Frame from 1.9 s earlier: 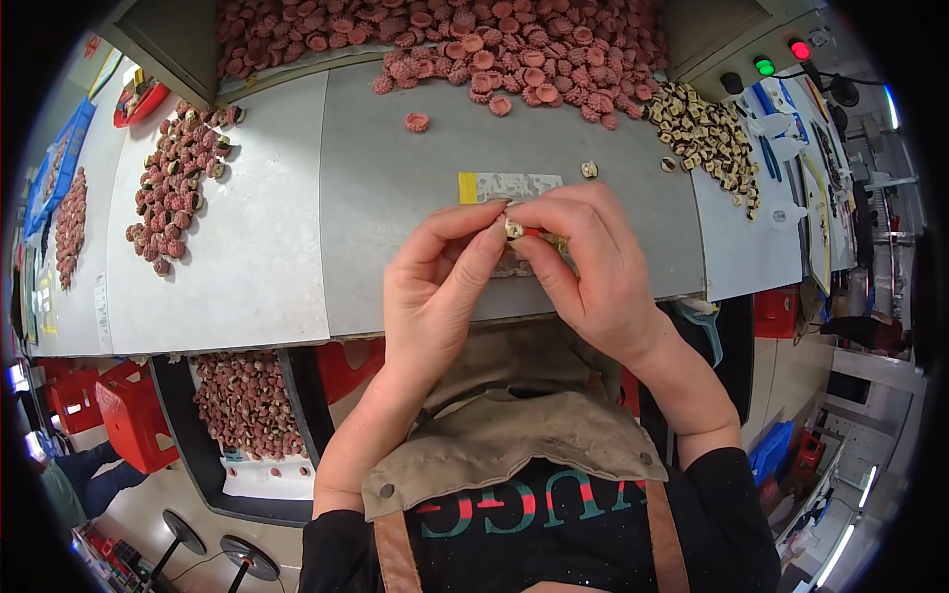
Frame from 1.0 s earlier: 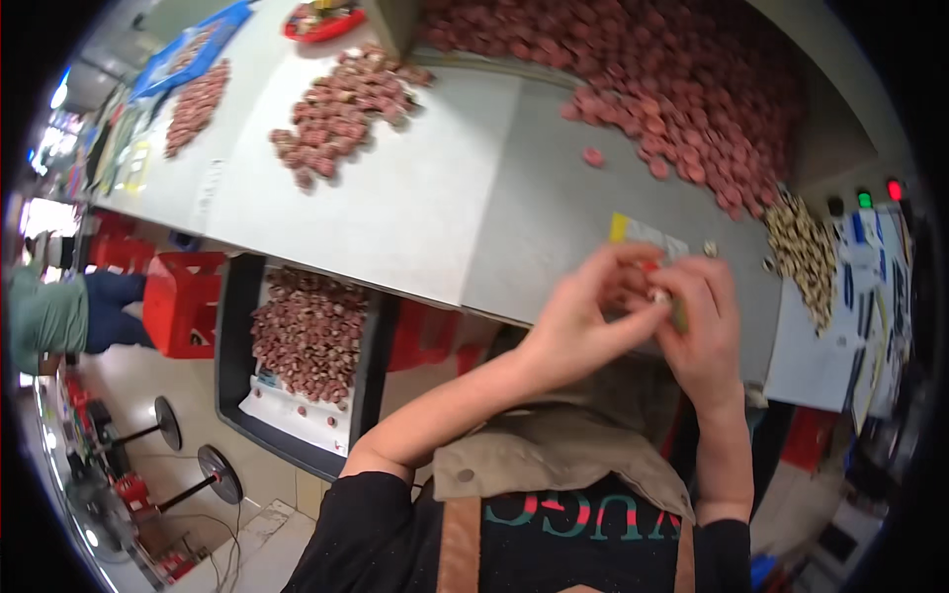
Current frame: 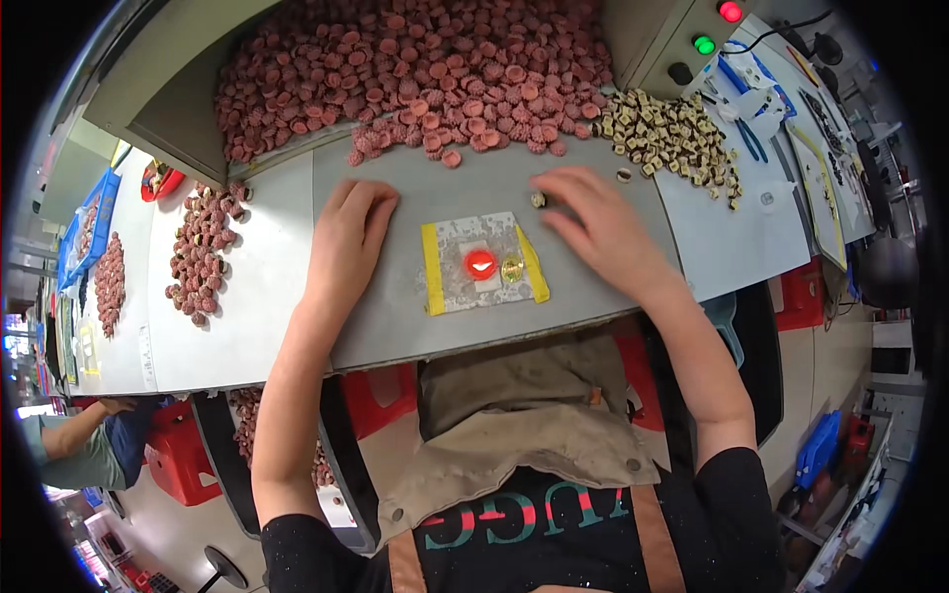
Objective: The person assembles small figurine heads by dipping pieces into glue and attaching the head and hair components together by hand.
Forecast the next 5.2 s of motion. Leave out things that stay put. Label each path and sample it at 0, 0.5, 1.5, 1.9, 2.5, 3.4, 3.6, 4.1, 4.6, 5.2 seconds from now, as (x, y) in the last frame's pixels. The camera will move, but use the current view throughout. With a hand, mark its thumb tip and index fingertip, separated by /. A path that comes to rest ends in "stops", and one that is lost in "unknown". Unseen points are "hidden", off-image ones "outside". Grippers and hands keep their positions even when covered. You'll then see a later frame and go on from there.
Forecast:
pink figurine hair piece: (397, 226) (425, 268) (429, 271) (435, 270) (462, 276) (480, 289) hidden hidden hidden hidden
cream and brown figurine head: (538, 199) (552, 214) (485, 269) (492, 257) (476, 276) (496, 287) (423, 285) hidden hidden hidden
pink figurine hair piece: (451, 157) (451, 157) (451, 157) (451, 157) (451, 157) (451, 157) (451, 157) (451, 157) (447, 203) (443, 275)
cream and brown figurine head: (623, 173) (623, 173) (623, 173) (623, 173) (623, 173) (623, 173) (623, 173) (603, 195) (574, 201) (571, 209)
left hand: (388, 205)/(388, 193) (405, 277)/(418, 243) (405, 280)/(423, 244) (410, 278)/(430, 248) (451, 292)/(450, 260) (491, 305)/(450, 248) (426, 298)/(407, 263) (414, 205)/(411, 172) (390, 228)/(392, 217) (433, 288)/(437, 257)
right hand: (555, 210)/(547, 188) (562, 229)/(555, 207) (496, 270)/(483, 258) (501, 265)/(492, 249) (476, 288)/(470, 261) (470, 296)/(470, 273) (498, 285)/(495, 249) (619, 205)/(613, 189) (590, 211)/(582, 190) (587, 215)/(579, 201)

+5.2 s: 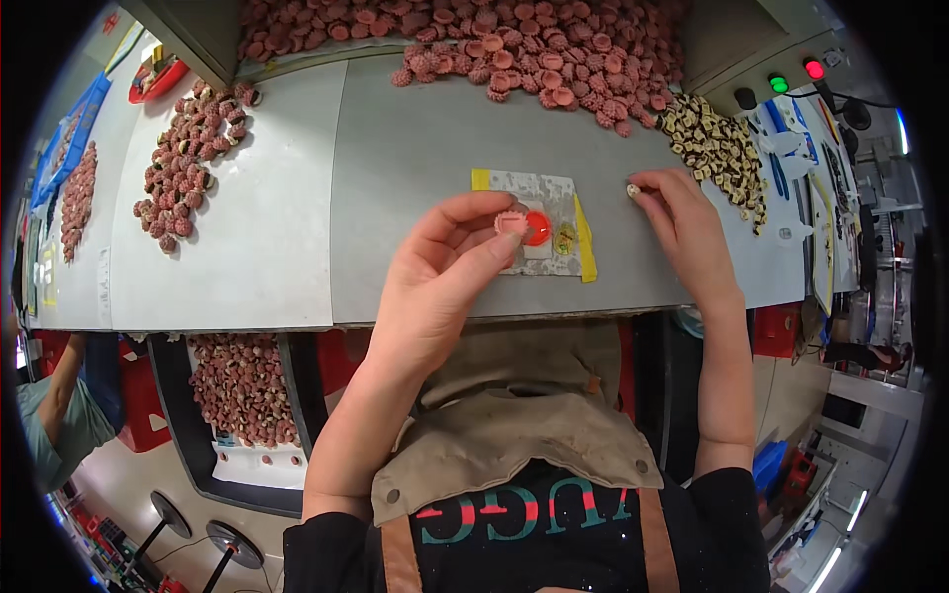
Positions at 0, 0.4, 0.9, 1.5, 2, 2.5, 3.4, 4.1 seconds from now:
pink figurine hair piece: (510, 224) (493, 215) (492, 221) (521, 228) (527, 255) (526, 255) hidden hidden
cream and brown figurine head: (633, 190) (549, 224) (534, 226) (532, 231) (543, 259) (537, 260) hidden hidden
left hand: (504, 236)/(504, 202) (474, 222)/(490, 186) (474, 227)/(486, 196) (513, 244)/(516, 211) (544, 272)/(506, 199) (544, 270)/(520, 211) (502, 108)/(515, 79) (451, 89)/(455, 76)
right hand: (646, 200)/(640, 184) (573, 228)/(565, 206) (552, 229)/(546, 211) (540, 250)/(541, 222) (521, 269)/(532, 236) (527, 266)/(551, 252) (642, 175)/(643, 168) (614, 218)/(615, 205)

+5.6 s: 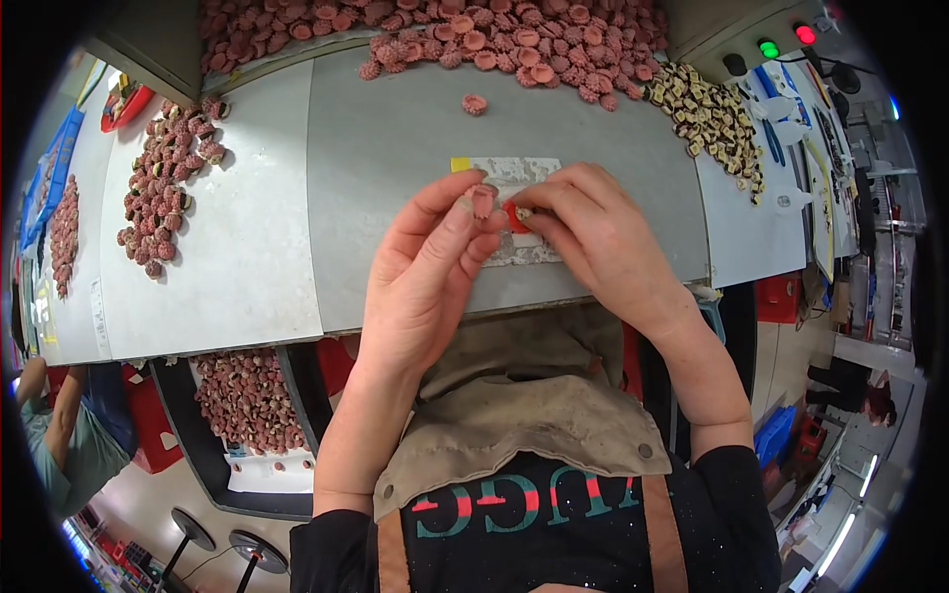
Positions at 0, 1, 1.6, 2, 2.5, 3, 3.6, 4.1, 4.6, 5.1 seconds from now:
pink figurine hair piece: (482, 200) (530, 239) (532, 238) (543, 239) (469, 215) (264, 93) stops
cream and brown figurine head: (523, 213) (547, 237) (545, 241) (555, 244) (477, 215) (270, 93) stops
pink figurine hair piece: (473, 104) (473, 104) (473, 104) (473, 104) (473, 104) (500, 102) (433, 159) (501, 191) (494, 191) (506, 193)
cream and brown figurine head: hidden hidden hidden hidden hidden hidden (634, 153) (628, 163) (572, 207) (539, 213)
left hand: (457, 211)/(472, 173) (541, 250)/(493, 169) (554, 253)/(511, 182) (561, 261)/(546, 229) (501, 231)/(490, 191) (500, 121)/(503, 82) (424, 164)/(432, 127) (474, 194)/(500, 158) (466, 201)/(484, 161) (477, 202)/(493, 167)
right hand: (543, 221)/(535, 199) (527, 257)/(532, 216) (528, 245)/(543, 223) (525, 251)/(558, 222) (582, 230)/(598, 197) (672, 105)/(673, 90) (653, 167)/(650, 145) (640, 174)/(637, 155) (592, 218)/(584, 194) (556, 223)/(548, 202)

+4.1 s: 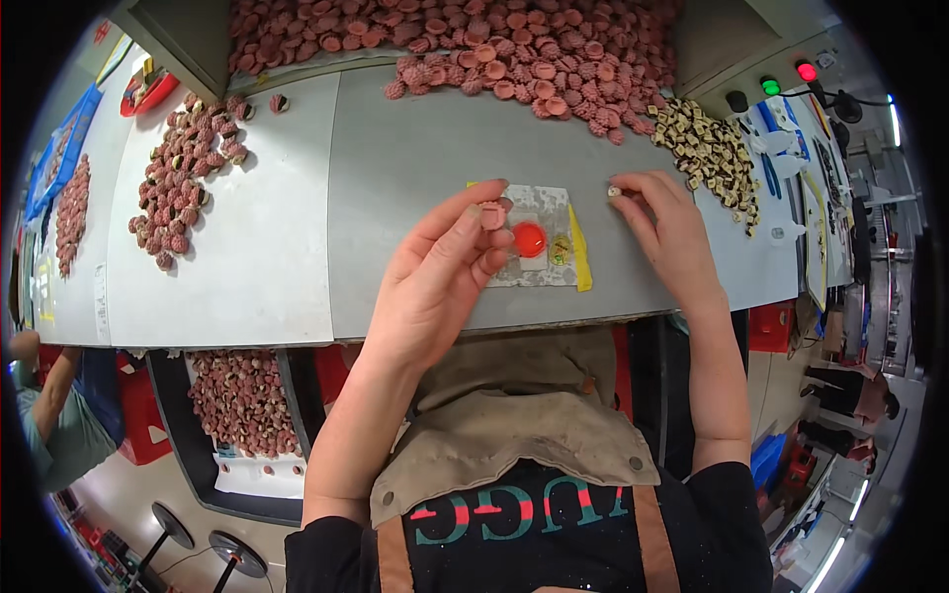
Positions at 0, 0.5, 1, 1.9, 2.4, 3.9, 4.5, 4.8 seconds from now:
pink figurine hair piece: (491, 215) (486, 214) (496, 218) (510, 231) (521, 256) hidden hidden hidden
cream and brown figurine head: (614, 193) (555, 233) (524, 238) (519, 232) (533, 259) hidden hidden hidden
left hand: (463, 217)/(490, 184) (455, 223)/(474, 187) (465, 225)/(483, 193) (498, 240)/(506, 214) (534, 271)/(484, 191) (394, 97)/(387, 70) (377, 78)/(369, 51) (460, 63)/(459, 54)
right hand: (624, 203)/(622, 185) (574, 244)/(567, 221) (540, 247)/(533, 227) (527, 253)/(532, 220) (511, 272)/(519, 237) (632, 222)/(636, 200) (668, 153)/(669, 147) (639, 219)/(645, 205)

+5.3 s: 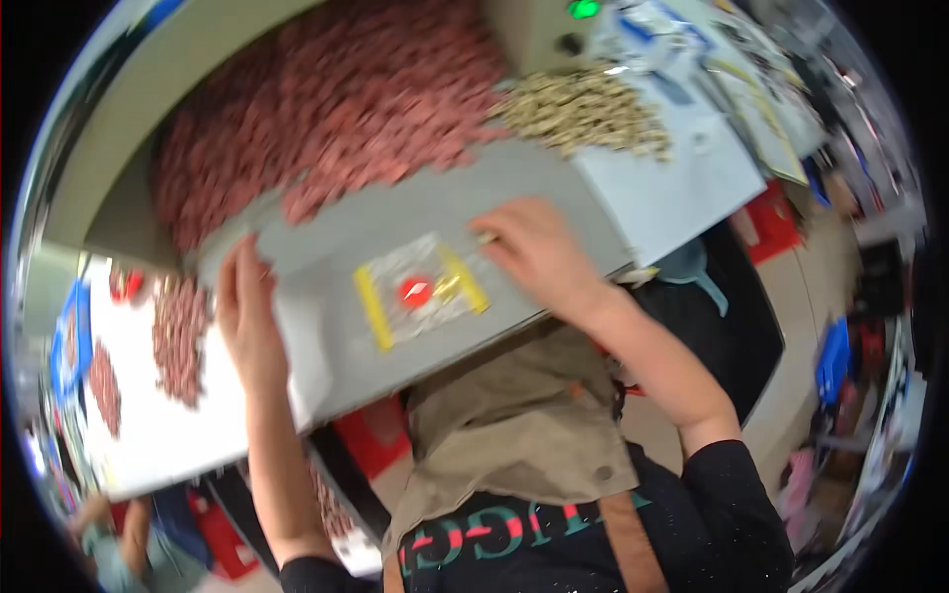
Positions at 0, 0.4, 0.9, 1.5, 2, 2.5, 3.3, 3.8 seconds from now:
pink figurine hair piece: (264, 273) (326, 318) (349, 313) (356, 313) (361, 316) (368, 317) hidden hidden
cream and brown figurine head: (486, 236) (474, 239) (469, 243) (403, 303) (403, 296) (376, 316) (417, 301) (411, 289)
left hand: (244, 259)/(251, 236) (299, 330)/(313, 295) (323, 325)/(341, 287) (335, 326)/(344, 288) (338, 327)/(356, 296) (361, 332)/(366, 303) (417, 317)/(390, 286) (418, 298)/(414, 276)
right hand: (492, 249)/(481, 226) (492, 246)/(477, 224) (485, 245)/(474, 231) (420, 303)/(404, 293) (416, 301)/(405, 289) (385, 329)/(374, 303) (424, 304)/(418, 286) (515, 216)/(517, 198)

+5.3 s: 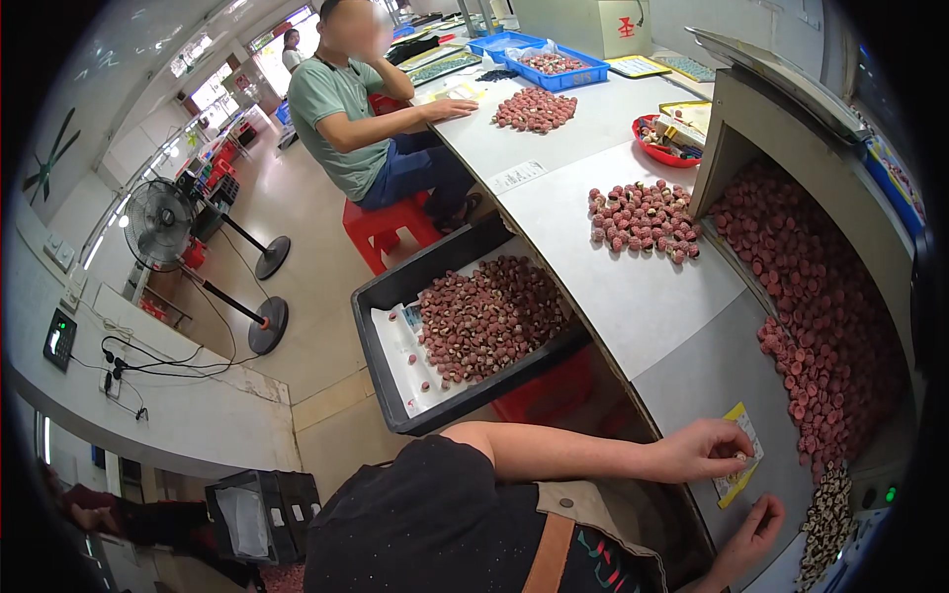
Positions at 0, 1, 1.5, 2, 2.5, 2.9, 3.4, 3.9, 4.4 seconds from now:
pink figurine hair piece: hidden hidden hidden hidden hidden hidden (748, 307) (734, 317) (733, 359)
left hand: (739, 465)/(745, 456) (714, 309)/(722, 300) (720, 338)/(735, 325) (759, 447)/(770, 453) (734, 438)/(746, 441) (745, 298)/(752, 287) (744, 321)/(752, 310) (746, 310)/(747, 310) (732, 358)/(743, 355)
right hand: (765, 503)/(765, 499) (764, 438)/(767, 438) (780, 450)/(782, 447) (751, 456)/(785, 429) (797, 463)/(803, 461) (819, 413)/(826, 409) (818, 428)/(824, 427) (773, 448)/(781, 443) (763, 432)/(775, 430)

